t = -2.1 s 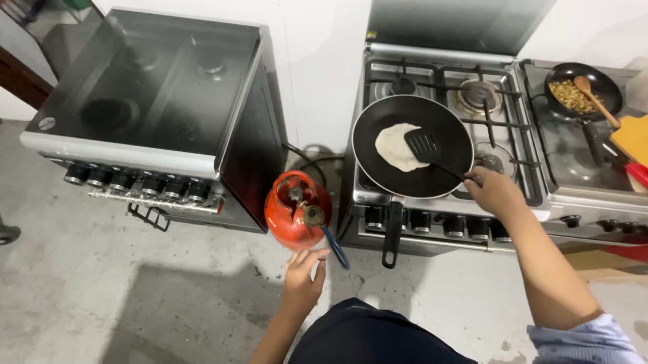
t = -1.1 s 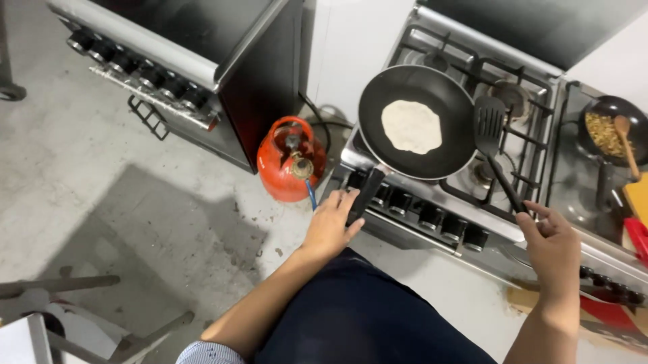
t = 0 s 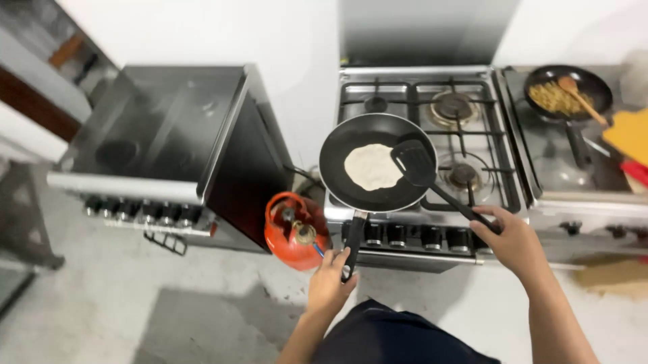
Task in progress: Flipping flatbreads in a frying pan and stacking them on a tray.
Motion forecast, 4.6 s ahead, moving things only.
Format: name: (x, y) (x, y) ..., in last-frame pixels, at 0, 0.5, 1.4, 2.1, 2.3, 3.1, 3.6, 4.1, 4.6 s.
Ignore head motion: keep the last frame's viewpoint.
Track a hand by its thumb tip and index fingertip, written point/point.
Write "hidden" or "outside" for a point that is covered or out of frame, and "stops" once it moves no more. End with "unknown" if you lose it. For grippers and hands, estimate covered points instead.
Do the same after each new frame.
black slotted spatula: (435, 187) (441, 191) (439, 200) (445, 195) (444, 194) (449, 193) (444, 197) stops
right hand: (474, 223)/(478, 210) (475, 230)/(479, 215) (476, 236)/(478, 223) (480, 233)/(483, 220) (479, 234)/(482, 222) (484, 231)/(486, 219) (479, 232)/(482, 219) stops

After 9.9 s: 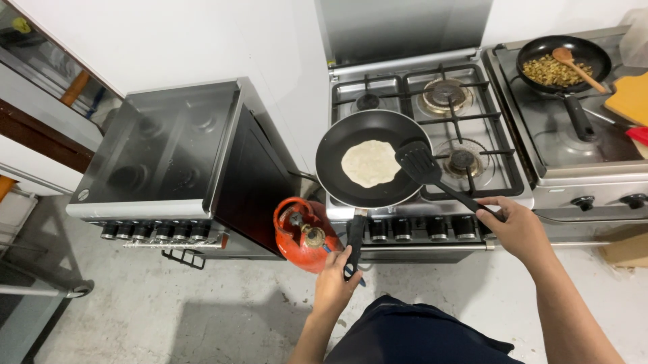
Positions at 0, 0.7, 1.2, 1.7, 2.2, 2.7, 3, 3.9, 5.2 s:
black slotted spatula: (440, 185) (441, 184) (441, 184) (450, 167) (443, 156) (434, 174) (412, 173) (426, 157) (395, 155)
pale round flatbread: (371, 163) (371, 163) (371, 163) (371, 163) (371, 163) (364, 170) (361, 168) (359, 154) (360, 158)
left hand: (361, 274)/(350, 247) (360, 274)/(349, 247) (360, 273)/(349, 247) (360, 274)/(348, 247) (361, 274)/(350, 247) (363, 282)/(352, 250) (357, 284)/(347, 255) (350, 285)/(343, 260) (344, 284)/(338, 260)
right hand: (478, 213)/(481, 203) (479, 212)/(481, 203) (479, 213)/(481, 203) (478, 191)/(483, 176) (461, 165)/(468, 159) (466, 169)/(465, 161) (433, 178)/(433, 170) (442, 183)/(448, 168) (423, 167)/(419, 159)

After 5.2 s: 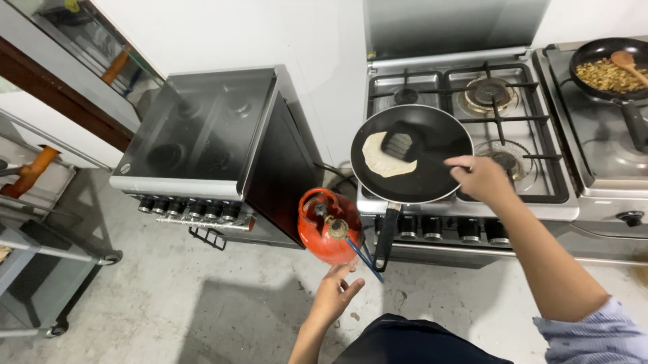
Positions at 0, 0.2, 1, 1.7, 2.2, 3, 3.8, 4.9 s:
black slotted spatula: (425, 156) (413, 170) (445, 170) (515, 172) (584, 221) outside outside outside
pale round flatbread: (388, 156) (387, 155) (402, 157) (411, 155) stops
left hand: (362, 283)/(357, 258) (361, 283)/(356, 257) (346, 285)/(342, 260) (351, 303)/(354, 282) (383, 337)/(385, 317) outside outside outside
right hand: (454, 171)/(450, 162) (441, 173)/(438, 171) (488, 175)/(491, 172) (537, 240)/(531, 239) (620, 311)/(609, 303) outside outside outside

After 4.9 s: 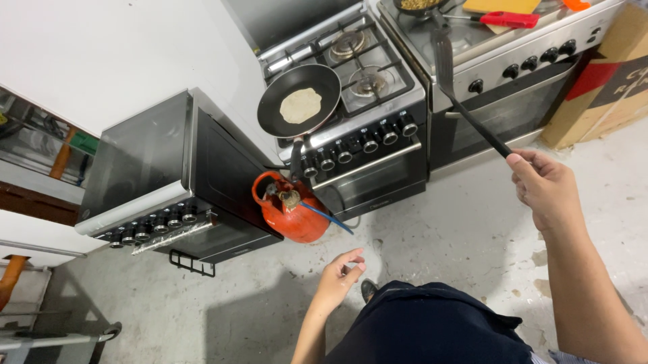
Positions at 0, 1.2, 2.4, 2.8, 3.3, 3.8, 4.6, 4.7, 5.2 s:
black slotted spatula: (458, 105) (455, 107) (452, 110) (451, 109) (453, 113) (440, 112) (374, 114) (372, 113) (322, 115)
left hand: (364, 267)/(362, 251) (362, 269)/(361, 253) (363, 269)/(362, 254) (362, 268)/(361, 252) (360, 264)/(359, 249) (342, 244)/(343, 234) (296, 198)/(295, 190) (296, 199)/(295, 191) (299, 203)/(299, 195)
right hand: (513, 157)/(508, 155) (510, 160)/(506, 158) (509, 162)/(505, 161) (507, 162)/(503, 161) (508, 165)/(504, 165) (491, 159)/(488, 160) (410, 144)/(410, 140) (403, 143)/(403, 137) (346, 124)/(347, 117)

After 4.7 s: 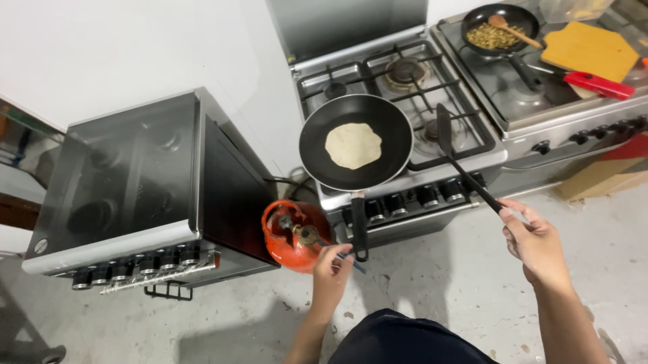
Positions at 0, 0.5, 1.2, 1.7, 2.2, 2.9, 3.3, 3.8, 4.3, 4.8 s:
black slotted spatula: (458, 167) (390, 158) (384, 155) (383, 155) (416, 145) (424, 138) stops
left hand: (352, 259)/(351, 248) (353, 262)/(351, 251) (353, 250)/(349, 244) (355, 253)/(352, 246) (354, 253)/(350, 245) (360, 254)/(357, 245) (362, 257)/(358, 247) stops
right hand: (502, 214)/(498, 203) (425, 175)/(423, 165) (404, 164)/(401, 161) (406, 166)/(402, 163) (442, 151)/(437, 145) (459, 148)/(456, 141) stops

